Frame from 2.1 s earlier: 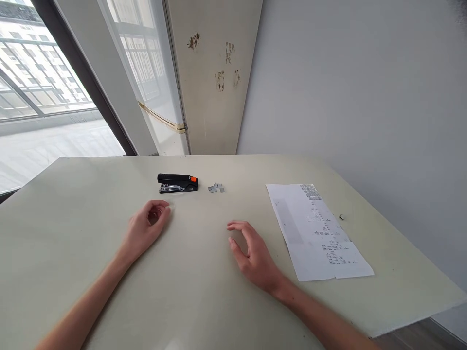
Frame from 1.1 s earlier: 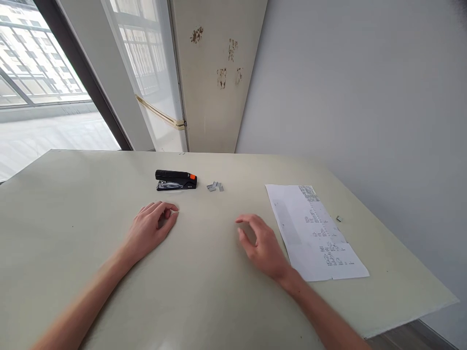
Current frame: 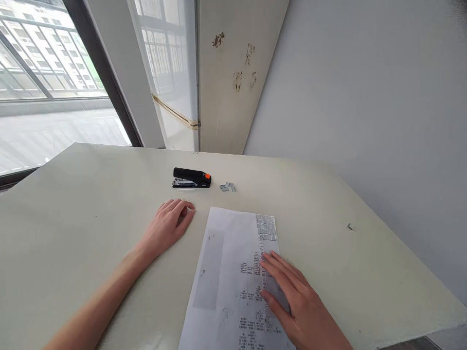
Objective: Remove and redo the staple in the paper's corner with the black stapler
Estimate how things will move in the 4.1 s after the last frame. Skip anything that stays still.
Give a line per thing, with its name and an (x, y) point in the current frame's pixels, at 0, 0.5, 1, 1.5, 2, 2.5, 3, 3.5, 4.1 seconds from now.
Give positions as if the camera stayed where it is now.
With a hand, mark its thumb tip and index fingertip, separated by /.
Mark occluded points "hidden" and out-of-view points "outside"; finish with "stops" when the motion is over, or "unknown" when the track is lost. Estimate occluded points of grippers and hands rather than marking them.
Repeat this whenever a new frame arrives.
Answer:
white printed paper sheets: (237, 282) (192, 277) (192, 275) (191, 274) (188, 281) stops
left hand: (194, 212)/(194, 212) (193, 211)/(194, 206) (196, 216)/(198, 209) stops
right hand: (263, 292)/(256, 260) (205, 296)/(204, 252) (221, 249)/(215, 222) (228, 236)/(222, 212) (227, 224)/(223, 202) (271, 219)/(268, 201) (304, 194)/(308, 190) (295, 196)/(297, 186) (270, 193)/(269, 182)

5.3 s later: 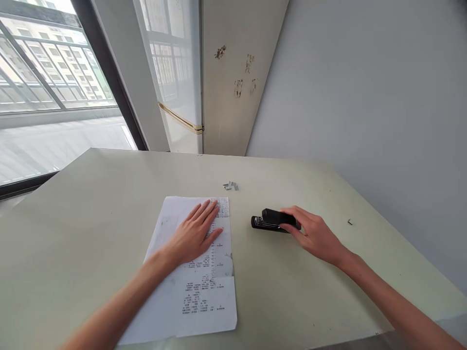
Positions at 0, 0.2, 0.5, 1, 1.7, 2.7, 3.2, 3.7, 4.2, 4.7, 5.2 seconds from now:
black stapler with orange button: (277, 221) (283, 230) (286, 231) (285, 230) (284, 229) (288, 230) stops
small strip of silver staples: hidden hidden hidden hidden hidden hidden hidden (250, 204) (249, 211) (248, 218) (247, 226)
left hand: (221, 233)/(224, 206) (221, 229)/(224, 204) (226, 227)/(227, 206) (262, 248)/(268, 223) (263, 242)/(267, 225) (242, 195)/(240, 193) (243, 185)/(242, 188) (255, 204)/(251, 209) (251, 208)/(244, 229) (248, 209)/(249, 215) (255, 229)/(252, 224)
right hand: (284, 224)/(277, 217) (291, 233)/(283, 226) (297, 227)/(287, 222) (306, 218)/(295, 218) (305, 219)/(290, 219) (294, 233)/(290, 227) stops

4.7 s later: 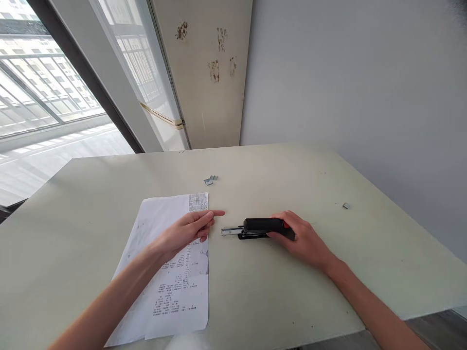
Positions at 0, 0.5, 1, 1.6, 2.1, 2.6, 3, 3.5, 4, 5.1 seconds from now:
black stapler with orange button: (266, 228) (266, 229) (266, 229) (268, 232) (267, 237) (266, 237) (265, 238) (268, 238) (261, 241) (252, 239)
white printed paper sheets: (166, 262) (166, 262) (166, 262) (166, 262) (166, 262) (166, 262) (165, 263) (199, 290) (208, 303) (193, 288)
small strip of silver staples: (220, 219) (219, 228) (227, 231) (229, 243) hidden hidden hidden hidden hidden hidden
left hand: (215, 211)/(224, 214) (225, 231)/(226, 224) (229, 231)/(231, 230) (228, 252)/(230, 243) (252, 251)/(245, 238) (238, 235)/(233, 224) (188, 194)/(182, 201) (218, 211)/(216, 219) (221, 227)/(225, 217) (230, 288)/(239, 257)
right hand: (270, 231)/(269, 224) (271, 232)/(269, 224) (270, 232)/(268, 224) (270, 232)/(268, 223) (268, 240)/(266, 232) (268, 239)/(267, 231) (267, 241)/(265, 232) (267, 244)/(266, 233) (263, 242)/(260, 223) (237, 219)/(237, 211)

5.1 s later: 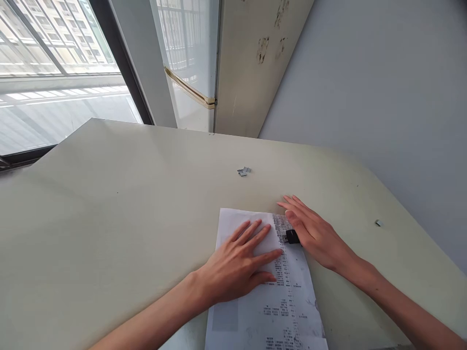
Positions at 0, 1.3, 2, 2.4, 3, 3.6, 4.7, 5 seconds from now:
black stapler with orange button: (299, 236) (295, 237) (295, 238) (294, 237) (306, 237) (305, 235) (326, 212) (346, 210)
white printed paper sheets: (260, 277) (260, 277) (260, 277) (260, 277) (260, 277) (260, 277) (274, 259) (311, 225)
left hand: (276, 281)/(282, 252) (279, 281)/(284, 252) (280, 280)/(284, 252) (280, 280)/(284, 250) (280, 280)/(285, 250) (260, 271)/(274, 248) (274, 241)/(278, 216) (318, 214)/(315, 193)
right hand: (288, 213)/(277, 205) (285, 214)/(276, 206) (288, 214)/(277, 206) (287, 213)/(277, 206) (281, 218)/(273, 205) (306, 238)/(293, 223) (329, 216)/(325, 210) (347, 214)/(350, 207)

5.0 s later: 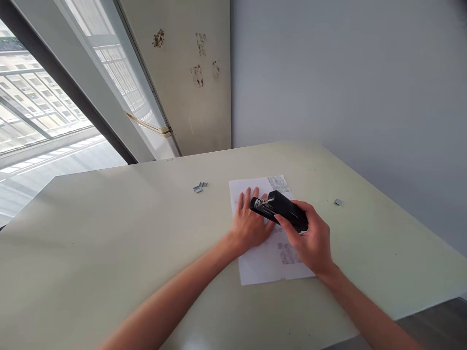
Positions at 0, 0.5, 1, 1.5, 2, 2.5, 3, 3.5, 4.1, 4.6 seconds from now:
black stapler with orange button: (280, 212) (272, 221) (228, 224) (196, 243) (199, 242) (199, 241) (193, 252) (192, 261) (203, 238) (200, 240)
white printed paper sheets: (269, 230) (293, 216) (286, 223) stops
small strip of silver staples: hidden hidden hidden hidden hidden (169, 256) (165, 254) (159, 251) (152, 252) (144, 253)
left hand: (273, 217)/(268, 197) (265, 212)/(270, 201) (214, 239)/(212, 220) (188, 251)/(184, 249) (167, 256)/(173, 233) (144, 222)/(155, 227) (144, 222)/(167, 233) (157, 226)/(167, 230) (169, 244)/(175, 226) (158, 238)/(163, 235)
right hand: (280, 216)/(285, 207) (275, 226)/(279, 217) (232, 228)/(232, 218) (199, 249)/(194, 235) (216, 222)/(211, 221) (216, 225)/(211, 223) (187, 246)/(201, 248) (188, 247)/(194, 252) (207, 241)/(210, 226) (204, 244)/(203, 230)

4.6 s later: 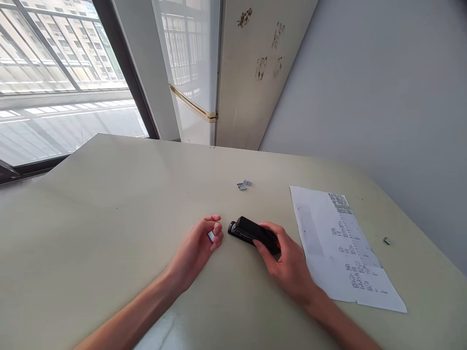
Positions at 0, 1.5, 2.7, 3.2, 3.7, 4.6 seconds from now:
black stapler with orange button: (255, 236) (262, 229) (258, 224) (260, 212) (255, 203) (246, 197)
small strip of silver staples: (212, 236) hidden (404, 266) stops
left hand: (217, 222)/(220, 221) (242, 232)/(254, 247) (242, 242)/(254, 262) stops
right hand: (259, 242)/(259, 226) (388, 243)/(394, 240) (264, 227)/(264, 226) (268, 213)/(266, 213) (262, 203)/(262, 205) (250, 199)/(253, 197)

